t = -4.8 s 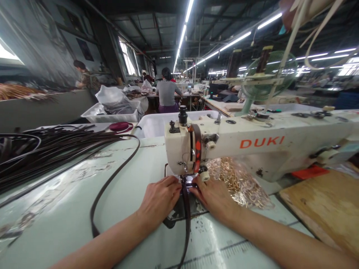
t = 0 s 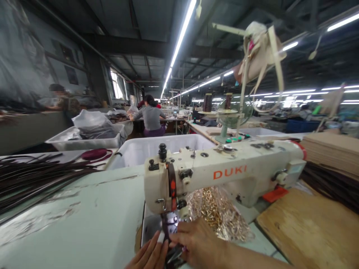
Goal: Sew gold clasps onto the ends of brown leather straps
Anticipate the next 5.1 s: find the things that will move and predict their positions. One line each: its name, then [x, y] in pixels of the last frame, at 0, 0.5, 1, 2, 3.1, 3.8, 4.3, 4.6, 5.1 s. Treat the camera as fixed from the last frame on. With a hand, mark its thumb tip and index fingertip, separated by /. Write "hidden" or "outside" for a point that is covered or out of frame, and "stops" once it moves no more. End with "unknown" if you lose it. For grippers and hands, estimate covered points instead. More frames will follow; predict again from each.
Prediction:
brown leather strap with gold clasp: [167, 235] [168, 240] [170, 245] [170, 259] [172, 262] [170, 249] [167, 233] [165, 220] [165, 219]

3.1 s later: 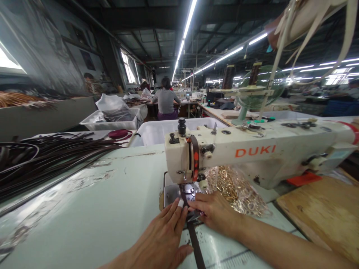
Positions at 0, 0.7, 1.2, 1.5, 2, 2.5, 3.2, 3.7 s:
brown leather strap with gold clasp: [189, 223] [187, 213] [185, 201] [182, 191] [182, 190] [174, 189] [175, 193] [181, 209]
left hand: [187, 248]/[188, 210] [185, 237]/[189, 210] [184, 205]/[187, 202] [181, 191]/[182, 191] [181, 192]/[183, 189] [172, 201]/[181, 189] [168, 201]/[179, 196] [173, 218]/[183, 211]

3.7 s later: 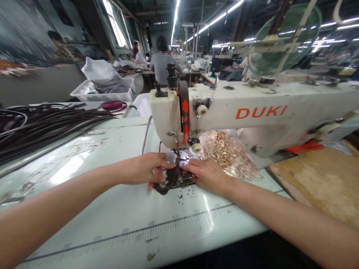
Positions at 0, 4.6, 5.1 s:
brown leather strap with gold clasp: [175, 172] [184, 189] [184, 190]
left hand: [166, 178]/[176, 173] [177, 222]/[186, 204] [176, 222]/[187, 205]

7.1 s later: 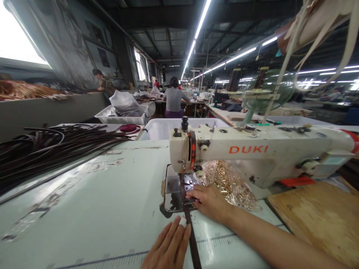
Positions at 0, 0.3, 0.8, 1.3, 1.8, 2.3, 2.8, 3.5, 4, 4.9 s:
brown leather strap with gold clasp: [187, 215] [187, 215] [186, 214] [185, 198] [184, 192] [185, 190] [179, 191] [181, 187] stops
left hand: [181, 250]/[190, 231] [178, 247]/[190, 229] [179, 246]/[189, 223] [182, 211]/[188, 210] [178, 202]/[189, 198] [184, 197]/[185, 195] [177, 196]/[178, 191] [180, 191]/[182, 185] stops
right hand: [193, 199]/[187, 198] [194, 200]/[187, 198] [194, 200]/[187, 197] [194, 200]/[188, 198] [192, 187]/[190, 187] [189, 189]/[191, 185] [189, 192]/[192, 185] [189, 190]/[192, 184] stops

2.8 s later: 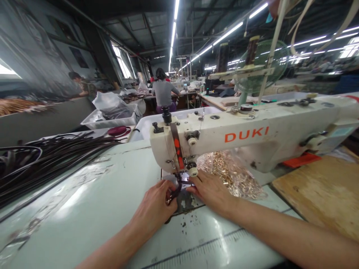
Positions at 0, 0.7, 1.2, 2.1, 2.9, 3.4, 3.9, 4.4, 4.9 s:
brown leather strap with gold clasp: [176, 192] [177, 188] [180, 187] [178, 185] [177, 187] [179, 190] [180, 191] [180, 194] [181, 195]
left hand: [174, 198]/[175, 193] [176, 193]/[178, 185] [175, 190]/[180, 184] [176, 191]/[179, 185] [177, 191]/[179, 185] [181, 192]/[180, 186] [180, 193]/[186, 187] [175, 190]/[180, 191] [178, 196]/[184, 194]
right hand: [187, 191]/[190, 182] [187, 189]/[189, 182] [186, 188]/[188, 182] [186, 189]/[186, 181] [185, 190]/[187, 181] [186, 182]/[187, 178] [191, 184]/[193, 180] stops

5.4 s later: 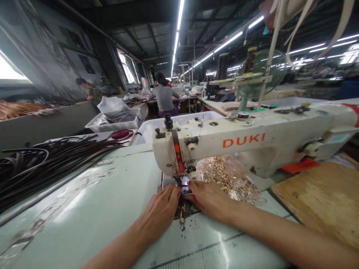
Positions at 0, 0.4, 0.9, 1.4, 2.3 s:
brown leather strap with gold clasp: [181, 198] [183, 198] [181, 197] [180, 193] [183, 190]
left hand: [177, 197]/[180, 198] [177, 199]/[181, 199] [176, 195]/[179, 192] [177, 201]/[185, 200] [177, 195]/[179, 188]
right hand: [188, 196]/[190, 190] [188, 192]/[189, 189] [190, 191]/[193, 187] [197, 200]/[189, 195] [192, 199]/[191, 196]

